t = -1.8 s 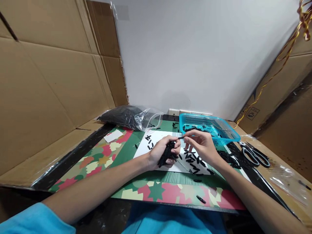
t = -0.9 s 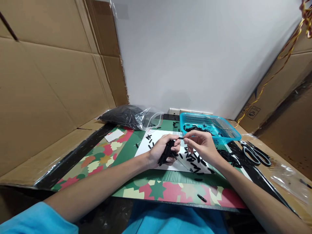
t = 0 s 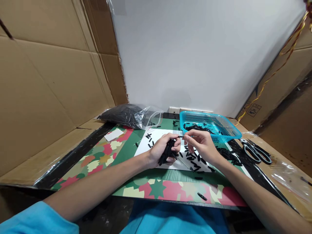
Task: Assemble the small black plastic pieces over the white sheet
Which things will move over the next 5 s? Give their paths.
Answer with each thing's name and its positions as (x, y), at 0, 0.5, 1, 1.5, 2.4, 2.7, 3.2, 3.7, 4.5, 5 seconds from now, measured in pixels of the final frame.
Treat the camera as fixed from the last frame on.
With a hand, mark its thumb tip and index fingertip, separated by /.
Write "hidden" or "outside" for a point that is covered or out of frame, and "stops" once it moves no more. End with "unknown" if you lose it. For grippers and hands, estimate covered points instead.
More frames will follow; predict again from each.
small black plastic piece: (180, 136) (181, 136) (182, 137) (186, 137) (183, 140) (195, 127) hidden hidden hidden hidden
small black plastic piece: hidden hidden hidden hidden hidden hidden (176, 145) (182, 138) stops
left hand: (178, 135)/(174, 145) (179, 135)/(175, 146) (180, 135)/(175, 146) (181, 136)/(177, 146) (182, 139)/(176, 146) (182, 138)/(177, 147) (182, 141)/(179, 149) (181, 137)/(177, 146) stops
right hand: (185, 136)/(185, 142) (185, 136)/(187, 144) (185, 136)/(187, 145) (187, 136)/(190, 145) (184, 140)/(187, 146) (196, 128)/(196, 130) (179, 149)/(177, 151) (185, 137)/(186, 141) stops

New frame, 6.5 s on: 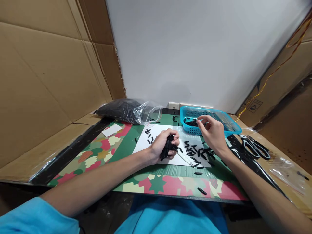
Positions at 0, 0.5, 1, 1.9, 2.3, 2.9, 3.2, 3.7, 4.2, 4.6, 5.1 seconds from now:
small black plastic piece: hidden (175, 143) (180, 136) (180, 134) (181, 133) (181, 133) (180, 134) (181, 134) (181, 134) (186, 130) hidden
right hand: (197, 121)/(196, 122) (177, 147)/(176, 146) (185, 139)/(184, 141) (185, 137)/(183, 137) (186, 136)/(183, 136) (186, 136)/(184, 137) (185, 137)/(184, 137) (186, 137)/(184, 138) (185, 137)/(184, 138) (190, 133)/(189, 134) (185, 136)/(185, 138)

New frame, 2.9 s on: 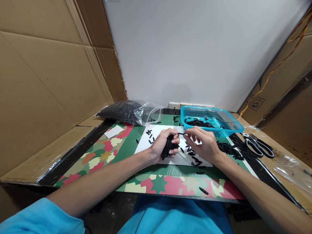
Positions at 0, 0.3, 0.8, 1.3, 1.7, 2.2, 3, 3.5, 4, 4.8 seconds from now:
small black plastic piece: (181, 133) (181, 134) (181, 134) (181, 134) (187, 130) hidden hidden hidden hidden hidden
right hand: (186, 136)/(184, 137) (186, 137)/(185, 137) (186, 137)/(184, 138) (186, 137)/(184, 138) (190, 132)/(189, 134) (185, 136)/(185, 138) (187, 138)/(188, 142) (185, 135)/(186, 139) stops

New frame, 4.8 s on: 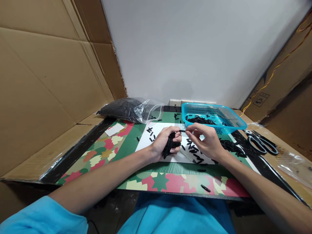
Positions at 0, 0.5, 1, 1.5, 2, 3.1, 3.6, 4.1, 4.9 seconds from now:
right hand: (187, 133)/(188, 135) (190, 131)/(190, 134) (185, 138)/(184, 136) (187, 139)/(184, 141) (187, 135)/(185, 136) stops

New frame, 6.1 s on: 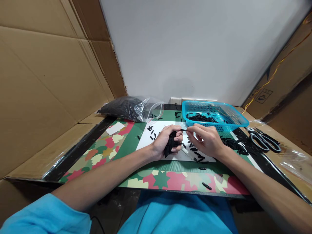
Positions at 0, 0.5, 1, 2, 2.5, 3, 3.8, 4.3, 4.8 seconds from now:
right hand: (189, 133)/(187, 135) (189, 131)/(188, 133) (187, 131)/(188, 130) (189, 130)/(188, 133) (190, 128)/(187, 128) (189, 130)/(187, 131) (186, 133)/(190, 133) (187, 135)/(190, 132) (186, 135)/(188, 132)

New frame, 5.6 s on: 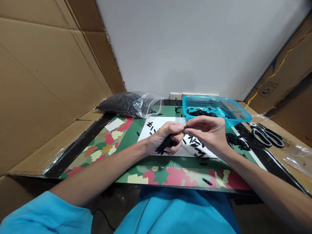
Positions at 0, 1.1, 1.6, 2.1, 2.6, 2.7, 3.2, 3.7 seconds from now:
left hand: (184, 126)/(174, 135) (185, 126)/(173, 137) (185, 126)/(171, 138) (186, 128)/(172, 138) (185, 126)/(172, 135) (184, 124)/(172, 134) (180, 123)/(169, 131) (180, 124)/(171, 131)

